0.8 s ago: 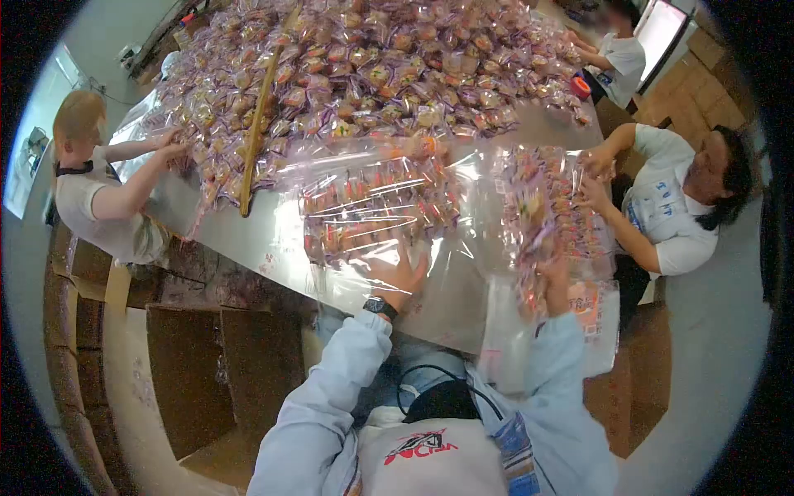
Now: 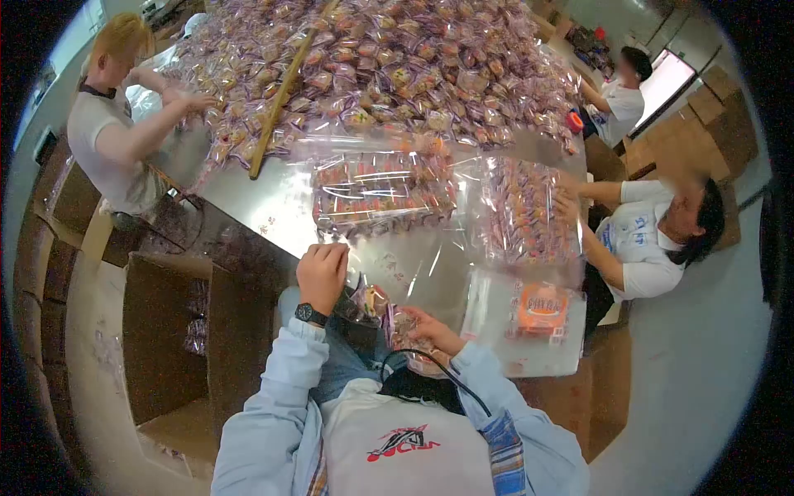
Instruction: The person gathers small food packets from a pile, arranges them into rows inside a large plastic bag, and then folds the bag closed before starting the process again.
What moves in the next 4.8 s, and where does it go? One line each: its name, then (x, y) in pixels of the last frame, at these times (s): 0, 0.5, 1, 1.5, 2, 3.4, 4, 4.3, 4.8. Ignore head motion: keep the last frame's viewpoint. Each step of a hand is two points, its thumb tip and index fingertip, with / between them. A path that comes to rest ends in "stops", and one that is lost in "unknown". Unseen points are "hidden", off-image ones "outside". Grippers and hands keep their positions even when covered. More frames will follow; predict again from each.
handful of purple-wrapped snack packets: (391, 319) (372, 276) (359, 250) (366, 255) (370, 263) (356, 261) (341, 263) (340, 255) (336, 257)
left hand: (346, 256)/(345, 248) (348, 262)/(348, 250) (340, 286)/(334, 274) (366, 301)/(356, 279) (361, 278)/(351, 260) (335, 267)/(315, 253) (341, 275)/(317, 258) (347, 272)/(312, 250) (351, 262)/(320, 247)
right hand: (408, 336)/(394, 309) (385, 288)/(367, 259) (387, 266)/(371, 240) (386, 266)/(381, 251) (373, 281)/(372, 253) (374, 275)/(381, 247) (352, 273)/(355, 251) (362, 285)/(352, 260) (395, 260)/(414, 250)

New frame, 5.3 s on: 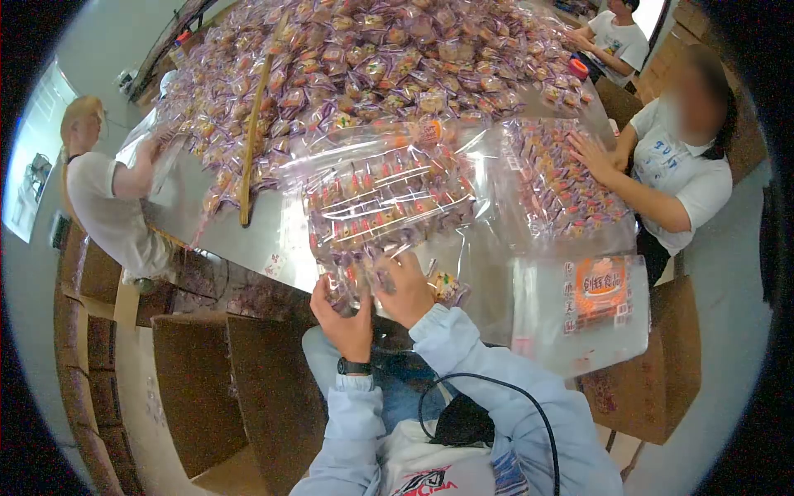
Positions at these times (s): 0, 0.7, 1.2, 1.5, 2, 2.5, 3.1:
purple-wrapped snack packet: (445, 288) (445, 288) (445, 288) (451, 276) (402, 272) (389, 270) (398, 268)
left hand: (363, 289)/(323, 278) (364, 293)/(324, 278) (379, 285)/(322, 275) (379, 282)/(322, 274) (374, 290)/(319, 277) (362, 294)/(317, 279) (342, 377)/(323, 368)
right hand: (377, 287)/(379, 253) (374, 296)/(374, 262) (400, 300)/(381, 269) (449, 281)/(459, 259) (396, 290)/(400, 259) (400, 288)/(393, 255) (402, 290)/(407, 253)

